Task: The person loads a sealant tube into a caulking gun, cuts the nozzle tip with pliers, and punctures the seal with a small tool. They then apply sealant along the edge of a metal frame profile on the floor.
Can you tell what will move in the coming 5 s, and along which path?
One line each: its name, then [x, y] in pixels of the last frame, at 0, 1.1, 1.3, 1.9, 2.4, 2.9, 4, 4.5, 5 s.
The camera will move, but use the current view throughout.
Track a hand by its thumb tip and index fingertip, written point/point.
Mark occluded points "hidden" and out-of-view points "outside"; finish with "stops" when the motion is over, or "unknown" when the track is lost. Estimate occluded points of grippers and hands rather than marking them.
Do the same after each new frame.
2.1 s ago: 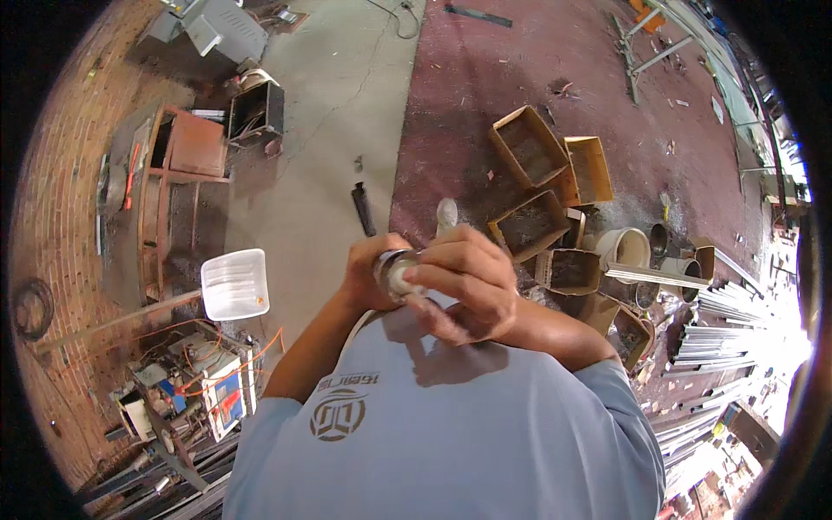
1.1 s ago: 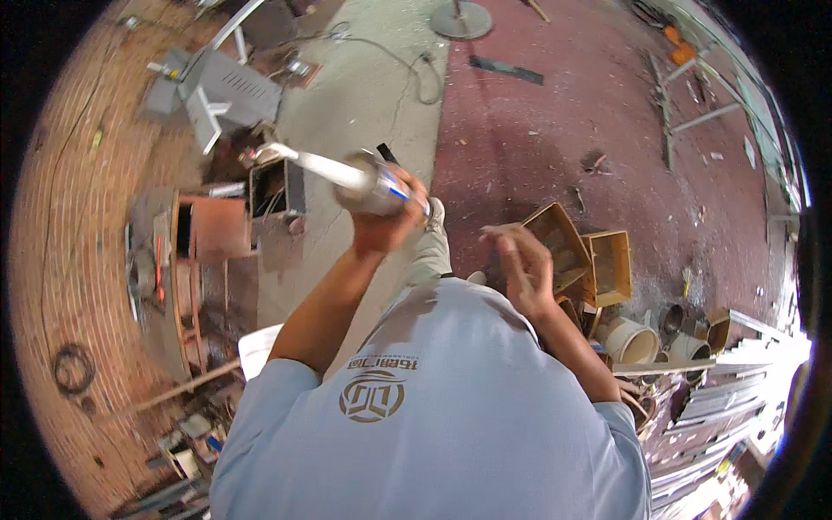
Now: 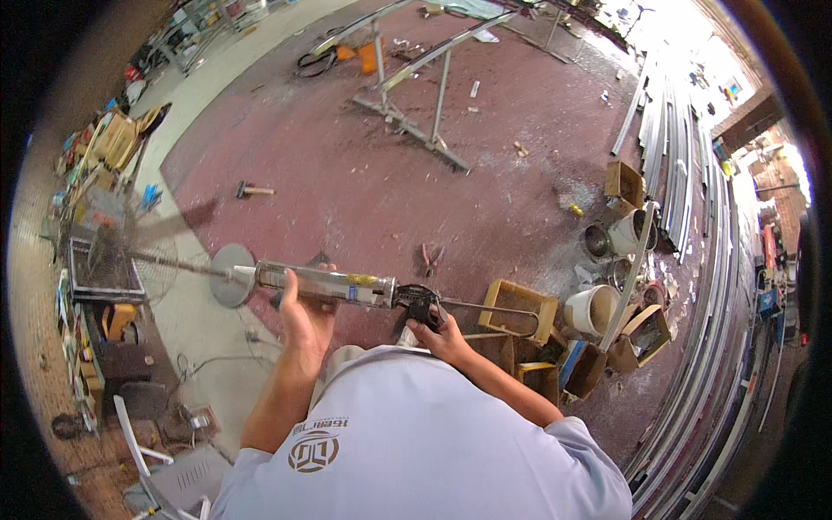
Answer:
caulking gun with sealant tube: [358, 289] [559, 95] [578, 85] [594, 62] [587, 41] [578, 28] [568, 23] stops
left hand: [286, 270]/[316, 267] [554, 64]/[552, 82] [574, 58]/[570, 75] [586, 41]/[587, 55] [575, 24]/[575, 37] [564, 13]/[565, 23] [553, 11]/[559, 19] [554, 12]/[560, 21] [552, 21]/[558, 26]
right hand: [409, 326]/[409, 321] [586, 141]/[561, 143] [608, 124]/[582, 126] [628, 89]/[610, 95] [617, 53]/[602, 67] [615, 42]/[604, 46] [600, 30]/[594, 41] stops

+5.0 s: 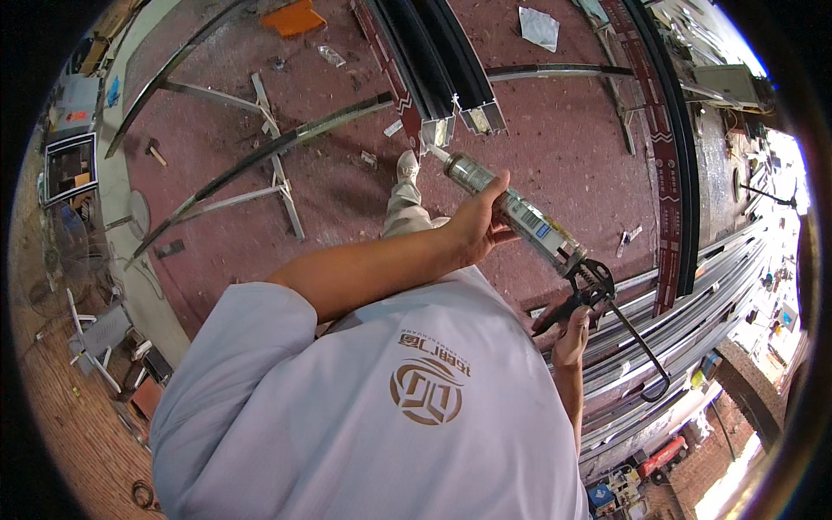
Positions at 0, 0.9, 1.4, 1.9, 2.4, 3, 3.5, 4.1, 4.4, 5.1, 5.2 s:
caulking gun with sealant tube: [533, 225] [537, 220] [538, 219] [540, 216] [540, 212] [540, 211] [539, 209] [547, 218] [561, 221] [553, 255] [539, 272]
left hand: [504, 176]/[511, 198] [503, 170]/[516, 196] [505, 169]/[517, 194] [507, 167]/[518, 191] [507, 163]/[517, 189] [508, 161]/[518, 189] [507, 161]/[518, 187] [518, 166]/[525, 193] [547, 170]/[544, 187] [564, 284]/[575, 259] [545, 295]/[560, 270]
right hand: [588, 312]/[555, 309] [598, 308]/[561, 316] [601, 308]/[566, 312] [601, 303]/[568, 308] [615, 307]/[578, 292] [612, 318]/[581, 288] [601, 308]/[570, 319] [596, 311]/[571, 299] [626, 336]/[585, 317] [533, 281]/[520, 285] [558, 302]/[555, 291]

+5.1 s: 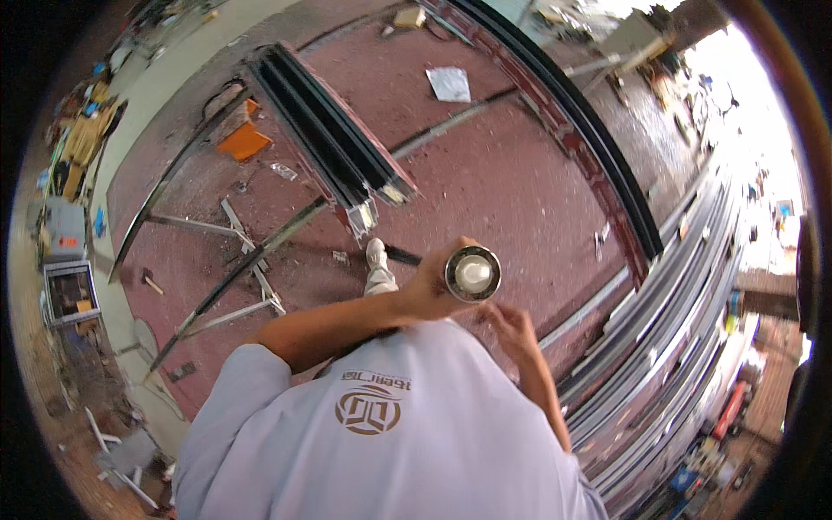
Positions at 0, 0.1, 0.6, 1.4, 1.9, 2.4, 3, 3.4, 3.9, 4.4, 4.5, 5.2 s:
caulking gun with sealant tube: [468, 274] [465, 293] [469, 313] [482, 318] [482, 326] [487, 331] [493, 329] [489, 328] [486, 328] [474, 326] [474, 305] [500, 287]
left hand: [490, 294]/[487, 269] [481, 311]/[481, 283] [468, 343]/[477, 306] [475, 347]/[486, 315] [469, 356]/[487, 331] [470, 369]/[502, 335] [465, 418]/[559, 319] [476, 412]/[547, 317] [496, 398]/[545, 305] [487, 395]/[536, 293] [484, 376]/[529, 267] [397, 185]/[444, 207]
right hand: [485, 308]/[478, 316] [499, 313]/[496, 305] [475, 366]/[490, 333] [494, 345]/[510, 331] [482, 369]/[501, 343] [496, 352]/[510, 333] [482, 358]/[502, 328] [474, 364]/[490, 330] [513, 360]/[495, 326] [472, 350]/[481, 320] [474, 325]/[481, 297] [524, 342]/[537, 329]

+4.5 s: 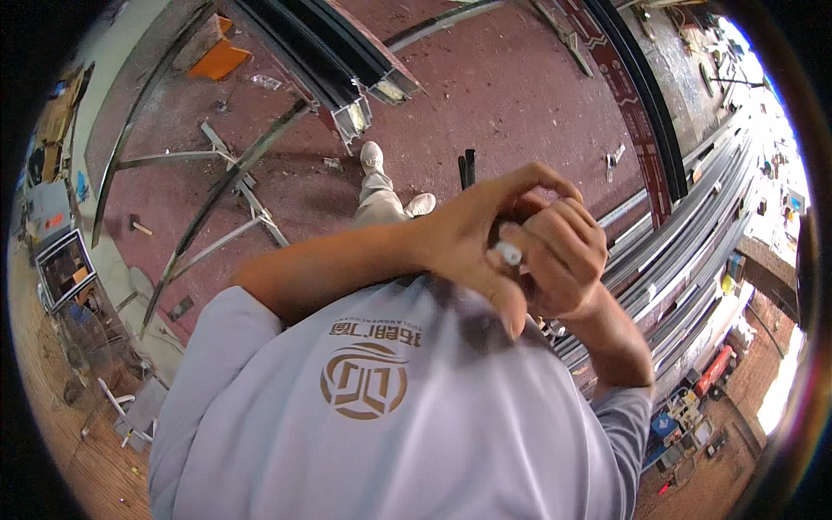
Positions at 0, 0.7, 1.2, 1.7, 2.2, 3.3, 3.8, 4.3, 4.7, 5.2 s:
caulking gun with sealant tube: [502, 239] [519, 205] [506, 185] [486, 162] [482, 153] stops
left hand: [511, 336]/[575, 197] [396, 76]/[458, 106] [440, 135]/[452, 152] [410, 120]/[430, 141] [404, 114]/[426, 135] [399, 110]/[420, 131] [402, 115]/[422, 137] [401, 113]/[424, 135] [403, 115]/[423, 135] [405, 116]/[428, 139]
right hand: [498, 262]/[512, 229] [536, 266]/[550, 252] [559, 260]/[552, 243] [584, 243]/[555, 256] [595, 236]/[565, 246] [635, 226]/[563, 210] [607, 240]/[555, 230] [585, 237]/[540, 246] [592, 227]/[560, 262] [596, 231]/[552, 252]

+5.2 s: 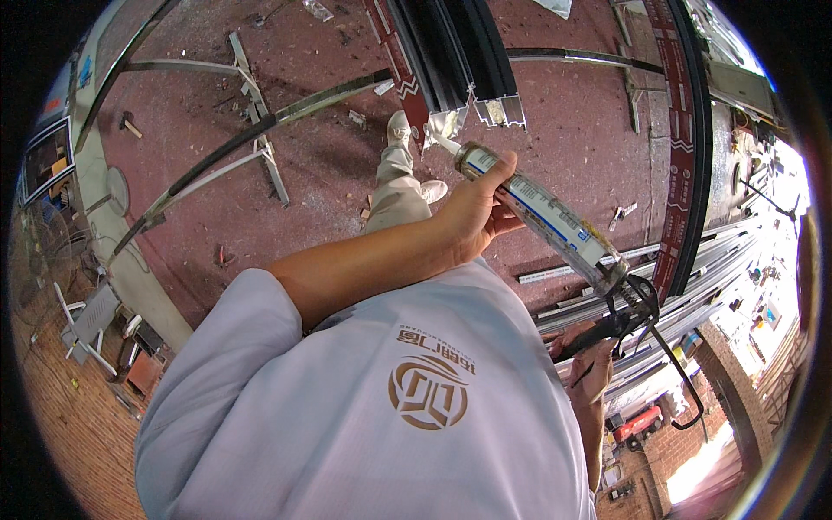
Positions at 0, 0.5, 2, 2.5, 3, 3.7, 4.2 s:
caulking gun with sealant tube: [559, 226] [558, 228] [562, 229] [565, 249] [567, 279] [549, 279] [566, 335]
left hand: [507, 155]/[515, 185] [506, 158]/[513, 186] [513, 159]/[519, 191] [532, 171]/[532, 197] [560, 203]/[555, 213] [551, 300]/[568, 281] [533, 340]/[565, 314]
right hand: [620, 344]/[574, 334] [616, 346]/[575, 350] [615, 337]/[583, 320] [631, 370]/[589, 327] [580, 389]/[559, 347] [558, 341]/[575, 315] [553, 385]/[588, 384]

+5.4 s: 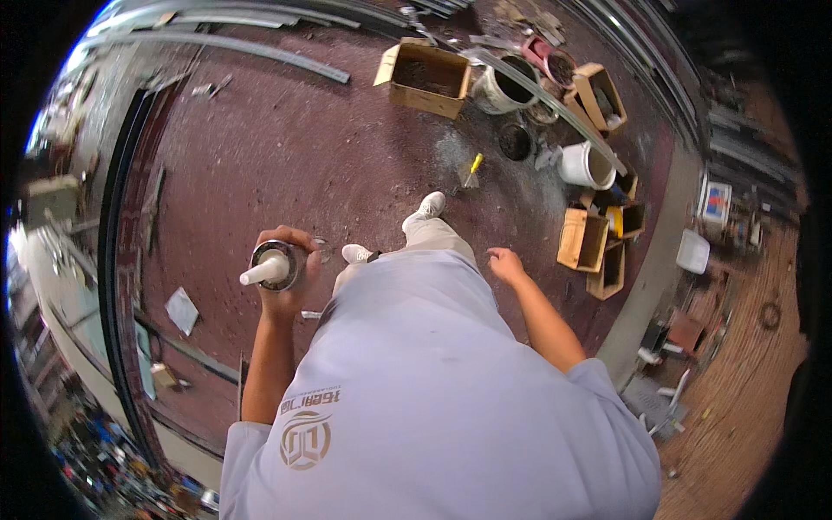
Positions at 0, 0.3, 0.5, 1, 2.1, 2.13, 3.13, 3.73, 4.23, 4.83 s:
caulking gun with sealant tube: [278, 265] [372, 196] [464, 154] [577, 127] [640, 286] [640, 299] [612, 426] [569, 479] outside outside
left hand: [318, 255]/[296, 238] [410, 207]/[392, 178] [492, 182]/[474, 145] [589, 168]/[578, 136] [670, 311]/[668, 311] [671, 320]/[668, 321] [637, 449]/[620, 451] [588, 500]/[575, 498] outside outside
right hand: [488, 256]/[487, 250] [483, 271]/[483, 268] [493, 243]/[489, 243] [508, 276]/[505, 264] [595, 283]/[606, 293] [598, 290]/[609, 302] [593, 399]/[590, 403] [552, 459]/[550, 461] [479, 475]/[477, 470] outside/[449, 518]

